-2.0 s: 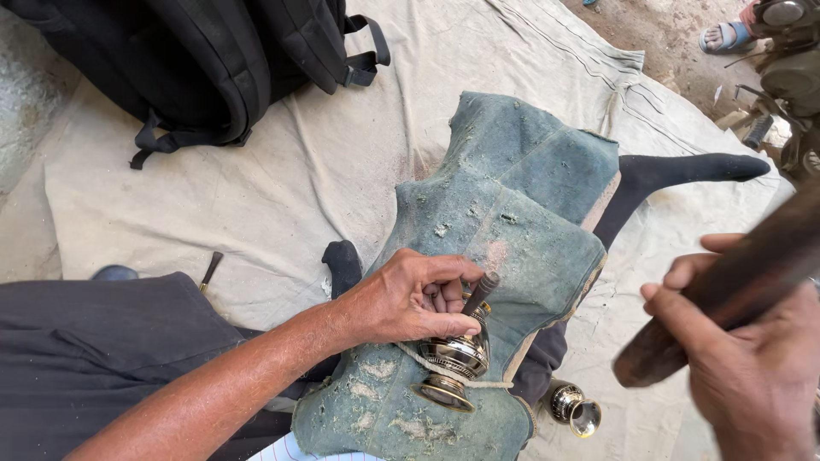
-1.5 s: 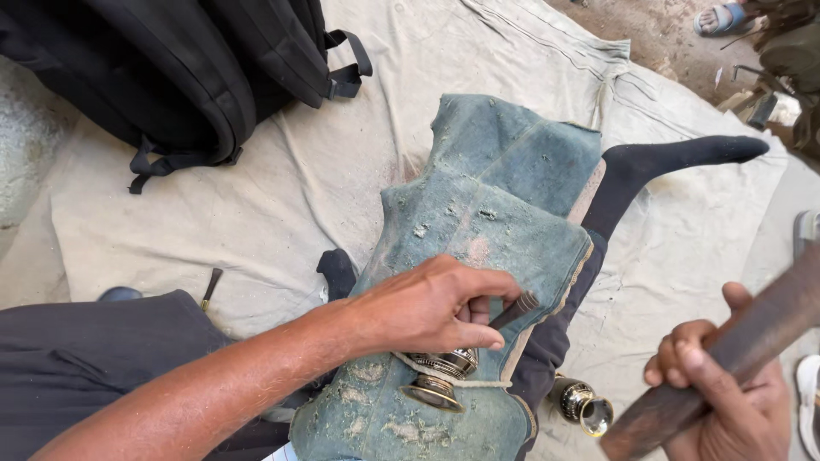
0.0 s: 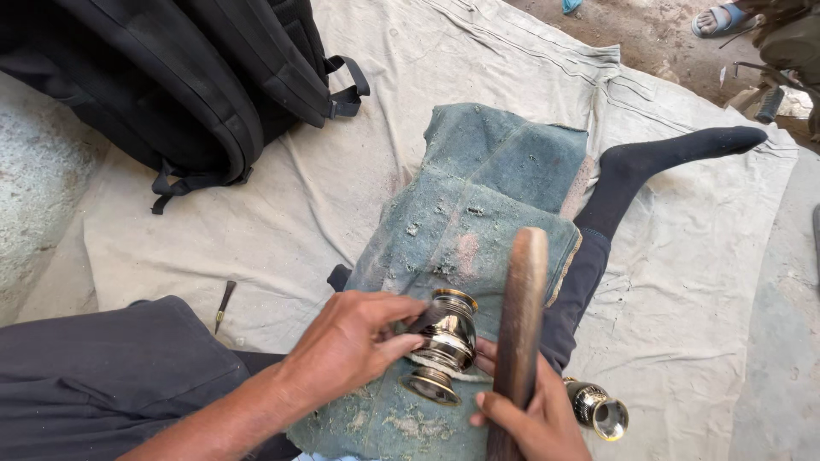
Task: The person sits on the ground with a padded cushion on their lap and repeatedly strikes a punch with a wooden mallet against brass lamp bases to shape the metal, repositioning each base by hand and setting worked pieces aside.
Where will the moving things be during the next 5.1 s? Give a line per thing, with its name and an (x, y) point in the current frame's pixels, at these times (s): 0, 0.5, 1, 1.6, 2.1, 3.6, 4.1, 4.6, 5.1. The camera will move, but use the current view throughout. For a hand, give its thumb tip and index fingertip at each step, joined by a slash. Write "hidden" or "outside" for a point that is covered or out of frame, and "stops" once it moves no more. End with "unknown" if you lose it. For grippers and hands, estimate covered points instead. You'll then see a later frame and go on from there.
wooden mallet: (518, 343) (634, 341) (621, 334) (671, 320) (691, 319) (614, 321) (744, 280) (632, 290) (619, 298)
dark metal punch with a bright tip: (423, 320) (507, 308) (515, 314) (516, 319) (517, 315) (513, 311) (507, 303) (505, 302) (496, 300)
left hand: (421, 345)/(430, 317) (495, 341)/(505, 298) (500, 344)/(524, 299) (495, 349)/(521, 307) (497, 345)/(521, 300) (500, 339)/(521, 292) (498, 338)/(516, 288) (495, 337)/(511, 289) (488, 333)/(500, 291)
right hand: (490, 393)/(499, 330) (581, 403)/(604, 345) (615, 405)/(629, 356) (637, 403)/(648, 348) (644, 396)/(658, 341) (642, 391)/(637, 339) (664, 355)/(689, 305) (661, 367)/(668, 314) (682, 390)/(671, 336)

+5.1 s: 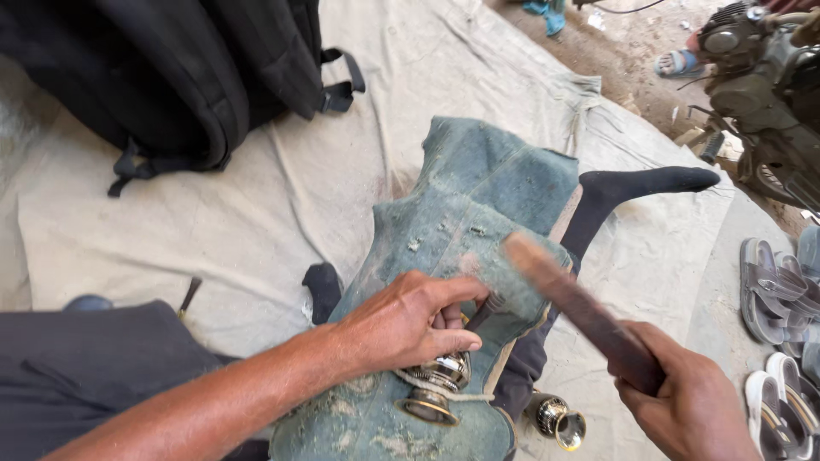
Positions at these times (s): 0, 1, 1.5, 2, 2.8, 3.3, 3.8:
wooden mallet: (584, 314) (652, 274) (617, 272) (641, 261) (678, 262) (674, 279) (664, 285)
left hand: (472, 346)/(484, 305) (476, 345)/(483, 300) (477, 344)/(486, 301) (477, 348)/(485, 299) (475, 343)/(483, 297) (478, 336)/(479, 289) (476, 342)/(483, 299)
right hand: (635, 402)/(628, 352) (615, 351)/(625, 306) (623, 349)/(628, 299) (621, 341)/(632, 288) (643, 346)/(660, 294) (652, 349)/(691, 294) (635, 357)/(657, 321)

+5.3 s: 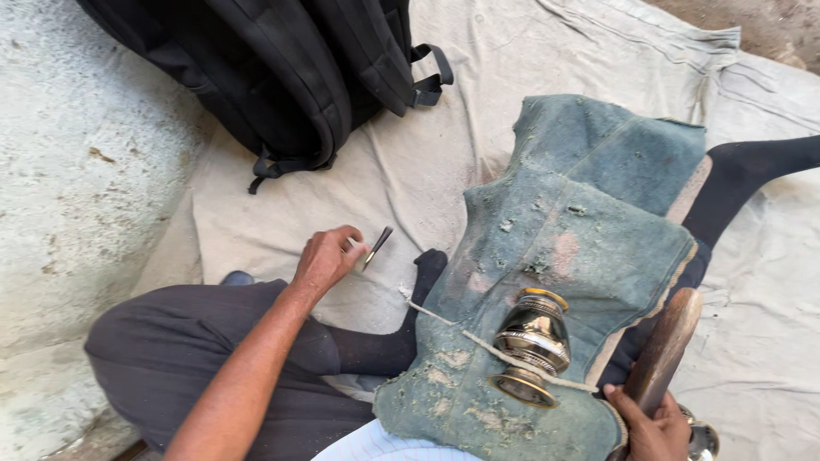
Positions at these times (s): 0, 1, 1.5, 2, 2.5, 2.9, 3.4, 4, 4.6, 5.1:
wooden mallet: (660, 361) (631, 379) (782, 441) (809, 426) (765, 395) outside (747, 382) (778, 359) outside (720, 341)
dark metal punch: (348, 243) (575, 316) (612, 329) (628, 354) (614, 338) (597, 300) (605, 321) (584, 317) (578, 312) (564, 307)
left hand: (368, 247)/(362, 237) (545, 354)/(565, 329) (568, 354)/(595, 333) (580, 367)/(637, 348) (572, 368)/(607, 334) (579, 335)/(607, 295) (587, 357)/(622, 309) (571, 356)/(585, 311) (570, 345)/(595, 297) (567, 347)/(576, 303)
right hand: (608, 384)/(626, 367) (606, 390)/(616, 371) (630, 460)/(669, 441) (671, 451)/(711, 436) outside/(750, 451) (729, 454)/(765, 447) (710, 458)/(743, 428) (772, 430)/(797, 394) (790, 433)/outside (769, 412)/(765, 311)

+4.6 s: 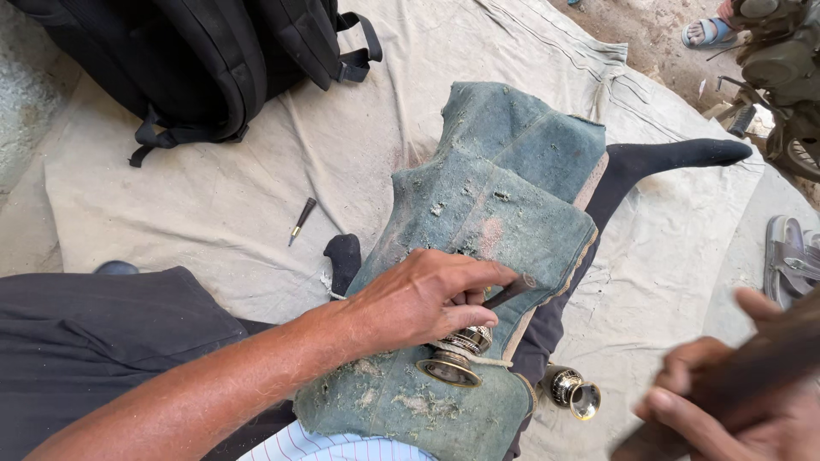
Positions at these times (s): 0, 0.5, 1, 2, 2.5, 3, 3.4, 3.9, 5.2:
wooden mallet: (730, 384) (610, 314) (605, 290) (583, 299) (591, 254) (568, 274) (588, 168) (547, 312) (551, 374)
dark metal punch: (505, 295) (496, 293) (471, 281) (460, 293) (463, 275) (453, 287) (447, 288) (425, 355) (515, 315)
engraved brass lamp base: (460, 341) (460, 341) (460, 341) (460, 341) (460, 341) (460, 341) (460, 341) (460, 324) (455, 364)
left hand: (491, 326)/(514, 279) (490, 328)/(498, 285) (474, 313)/(468, 283) (468, 325)/(462, 292) (466, 311)/(469, 266) (467, 316)/(456, 290) (459, 317)/(451, 283) (428, 368)/(429, 349) (495, 313)/(516, 313)
right hand: (657, 386)/(724, 310) (643, 371)/(643, 287) (662, 357)/(660, 280) (657, 345)/(624, 262) (661, 324)/(640, 241) (642, 323)/(601, 238) (628, 282)/(599, 197) (519, 373)/(520, 318) (502, 413)/(517, 398)

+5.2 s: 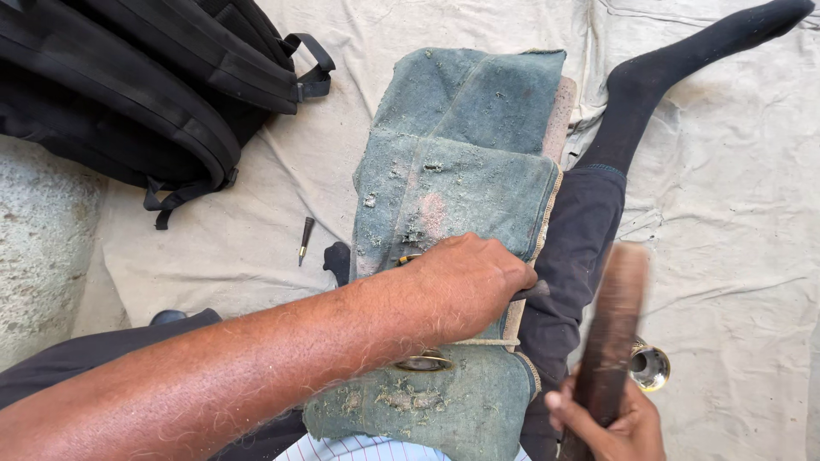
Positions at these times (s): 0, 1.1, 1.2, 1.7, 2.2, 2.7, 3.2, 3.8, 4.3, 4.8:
wooden mallet: (610, 346) (626, 338) (601, 341) (648, 325) (607, 315) (616, 307) (618, 273) (628, 313) (593, 270) (651, 258)
dark metal punch: (525, 291) (513, 297) (510, 295) (515, 289) (513, 291) (498, 283) (506, 292) (493, 301) (493, 281) (477, 284)
left hand: (500, 293)/(528, 287) (483, 321)/(519, 282) (478, 322)/(517, 281) (485, 314)/(525, 277) (485, 317)/(510, 281) (481, 310)/(504, 271) (481, 324)/(515, 278) (475, 327)/(485, 293) (478, 315)/(496, 273) (473, 318)/(478, 271)
right hand: (559, 398)/(575, 379) (591, 406)/(608, 387) (584, 415)/(603, 392) (575, 383)/(592, 349) (624, 394)/(622, 358) (632, 387)/(645, 345) (599, 356)/(609, 308) (657, 370)/(641, 308) (620, 353)/(612, 267) (668, 338)/(680, 248)

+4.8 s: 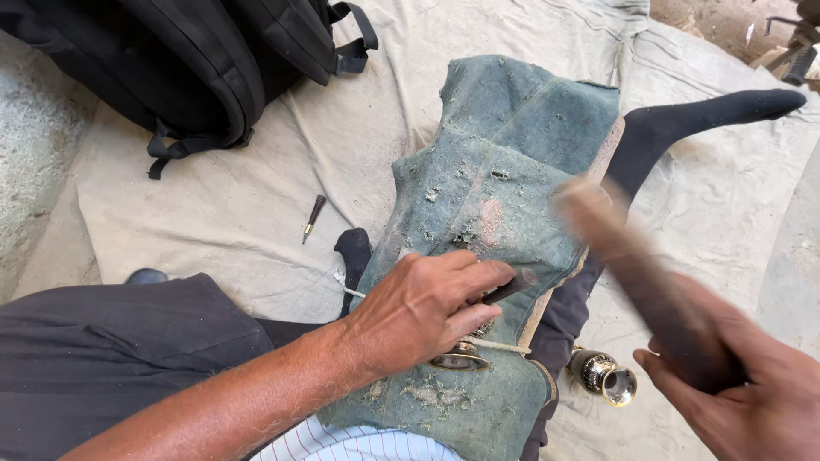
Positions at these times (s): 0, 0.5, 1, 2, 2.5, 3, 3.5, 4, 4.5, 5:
wooden mallet: (651, 288) (712, 258) (653, 233) (603, 274) (600, 267) (623, 204) (582, 287) (680, 246) (799, 291) (553, 312)
dark metal punch: (505, 289) (506, 271) (493, 278) (481, 273) (464, 272) (467, 271) (455, 282) (495, 281) (503, 284) (408, 295)
engraved brass lamp base: (464, 338) (464, 338) (464, 338) (464, 338) (464, 338) (464, 338) (464, 338) (464, 338) (464, 338) (457, 311)
left hand: (497, 321)/(507, 277) (497, 307)/(512, 258) (493, 311)/(496, 269) (484, 306)/(484, 267) (477, 304)/(473, 262) (472, 304)/(469, 265) (466, 308)/(458, 268) (498, 316)/(498, 283) (499, 314)/(502, 270) (413, 326)/(412, 304)
right hand: (654, 360)/(680, 283) (650, 340)/(687, 295) (654, 335)/(678, 252) (673, 345)/(658, 256) (665, 334)/(658, 241) (643, 306)/(651, 212) (668, 350)/(596, 241) (674, 324)/(717, 253) (681, 387)/(699, 339) (520, 365)/(525, 309)

